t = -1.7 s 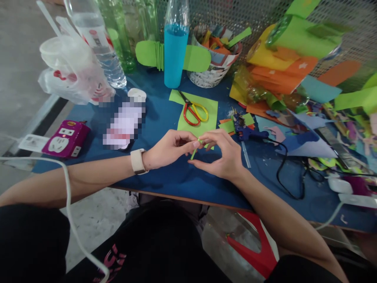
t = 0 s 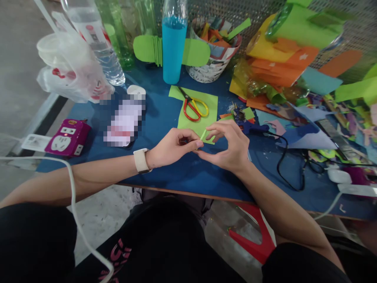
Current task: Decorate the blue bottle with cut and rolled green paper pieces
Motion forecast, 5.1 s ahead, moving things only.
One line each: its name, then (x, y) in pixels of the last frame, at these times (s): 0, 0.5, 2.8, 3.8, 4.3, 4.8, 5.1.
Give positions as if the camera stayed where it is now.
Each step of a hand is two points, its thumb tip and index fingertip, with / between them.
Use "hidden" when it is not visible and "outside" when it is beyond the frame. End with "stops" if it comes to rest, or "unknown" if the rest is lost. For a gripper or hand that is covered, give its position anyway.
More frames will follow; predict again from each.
blue bottle with green paper wings: (174, 42) (174, 42) (175, 51) (187, 66) (179, 67) (173, 78) (178, 80)
thin rolled green paper strip: (203, 138) (202, 138) (246, 137) (197, 120) (183, 105) (178, 121) (179, 123)
left hand: (212, 145)/(200, 149) (212, 144)/(200, 148) (167, 72)/(143, 71) (171, 86)/(166, 90) (166, 90)/(157, 95) (149, 81)/(155, 103) (117, 108)/(133, 93)
right hand: (195, 147)/(205, 131) (194, 147)/(203, 131) (210, 152)/(218, 123) (188, 130)/(199, 114) (175, 112)/(185, 99) (172, 139)/(179, 116) (173, 138)/(181, 117)

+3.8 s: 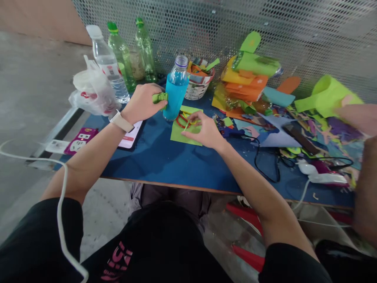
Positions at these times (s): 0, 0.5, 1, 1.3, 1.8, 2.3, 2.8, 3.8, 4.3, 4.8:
blue bottle with green paper wings: (176, 89) (171, 89) (167, 97) (170, 98) stops
thin rolled green paper strip: (186, 126) (175, 115) (171, 126) (172, 128) (174, 130) (174, 128) (174, 128) (169, 144) (168, 146) (168, 147)
left hand: (166, 102)/(162, 105) (162, 105)/(155, 109) (151, 98)/(154, 114) (125, 118)/(137, 107) (130, 128)/(138, 110) (132, 129)/(138, 111) (131, 129)/(137, 110) (131, 129)/(137, 110) (133, 132)/(137, 111) (131, 132)/(137, 109)
right hand: (180, 133)/(188, 122) (169, 120)/(177, 111) (167, 139)/(172, 123) (168, 138)/(174, 124) (169, 139)/(174, 125) (170, 138)/(176, 123) (168, 138)/(179, 122) (166, 155)/(168, 138) (167, 155)/(166, 140) (167, 156)/(166, 141)

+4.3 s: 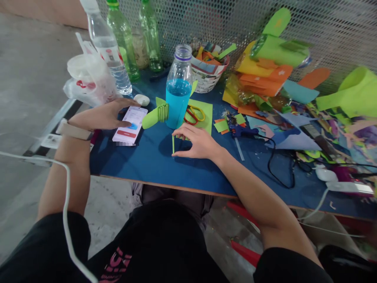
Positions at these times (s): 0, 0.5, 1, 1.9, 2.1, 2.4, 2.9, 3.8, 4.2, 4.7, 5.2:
blue bottle with green paper wings: (178, 90) (178, 90) (178, 90) (187, 94) (188, 94) (187, 93) (188, 92) (193, 95) stops
thin rolled green paper strip: (173, 145) (173, 146) (174, 143) (194, 145) (195, 146) (200, 147) stops
dark blue hot glue gun: (239, 130) (239, 130) (239, 130) (239, 130) (239, 130) (239, 130) (241, 128) (230, 133) (223, 135) (210, 143) (208, 142)
left hand: (135, 128)/(139, 104) (133, 128)/(140, 102) (146, 112)/(150, 94) (178, 123)/(173, 120) (177, 124)/(172, 124) (176, 125)/(170, 124) (174, 122)/(167, 123) (181, 129)/(179, 123) (177, 128)/(182, 129) (179, 134)/(182, 133) (180, 135)/(181, 136)
right hand: (171, 154)/(171, 137) (172, 155)/(171, 139) (172, 154)/(173, 136) (194, 155)/(192, 141) (198, 156)/(191, 140) (216, 144)/(214, 138) (247, 134)/(239, 124) unknown

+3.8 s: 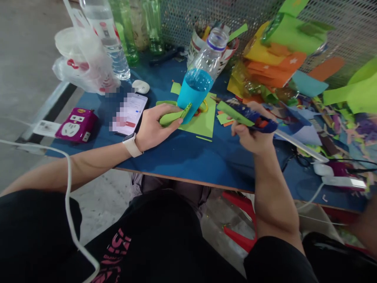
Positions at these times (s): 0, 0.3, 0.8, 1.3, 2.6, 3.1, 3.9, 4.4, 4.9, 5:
dark blue hot glue gun: (234, 124) (228, 127) (213, 135) (211, 134) (210, 135) (213, 134) (217, 132) (220, 132) (222, 132) (224, 130)
left hand: (183, 119)/(181, 113) (180, 118)/(184, 120) (181, 124)/(184, 124) (182, 126)/(183, 127) (181, 127)/(183, 126) (181, 127)/(182, 127) (180, 127)/(181, 129) stops

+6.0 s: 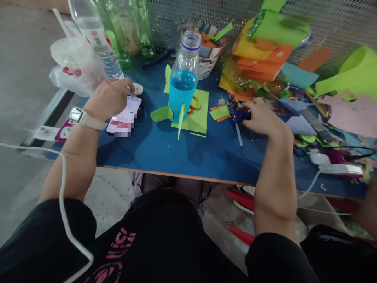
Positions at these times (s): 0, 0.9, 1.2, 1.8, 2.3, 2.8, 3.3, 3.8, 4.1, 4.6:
thin rolled green paper strip: (198, 134) (198, 134) (198, 134) (198, 134) (198, 134) (194, 130) (189, 125) (185, 118) (181, 115) (180, 117)
left hand: (132, 95)/(134, 93) (130, 94)/(132, 101) (130, 94)/(134, 98) (118, 131)/(129, 125) (176, 127)/(163, 129) (180, 122)/(169, 122) (178, 121)/(177, 126) (173, 117)/(181, 115) (172, 117)/(181, 114) (176, 124)/(183, 118)
right hand: (240, 122)/(239, 113) (238, 123)/(239, 115) (238, 124)/(238, 115) (236, 123)/(236, 113) (199, 139)/(199, 133) (188, 137)/(188, 138) (189, 125)/(186, 123) (186, 115)/(186, 115) (181, 117)/(181, 117) (181, 116)/(181, 111)

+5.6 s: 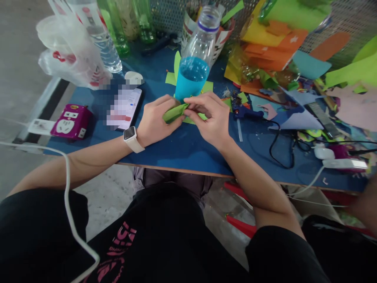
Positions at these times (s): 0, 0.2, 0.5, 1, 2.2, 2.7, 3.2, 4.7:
blue bottle with green paper wings: (195, 67) (193, 61) (196, 64) (211, 74) (215, 89) stops
left hand: (183, 115)/(179, 113) (185, 110)/(176, 107) (181, 105)/(173, 100) (181, 105)/(172, 103) (182, 113)/(164, 114) (182, 113)/(166, 111) (182, 108)/(174, 101) (161, 100)/(159, 87)
right hand: (183, 109)/(181, 101) (185, 111)/(181, 97) (193, 104)/(203, 74) (187, 108)/(210, 75) (198, 122)/(212, 92) (196, 121)/(213, 95) (197, 120)/(210, 93) (197, 118)/(210, 92)

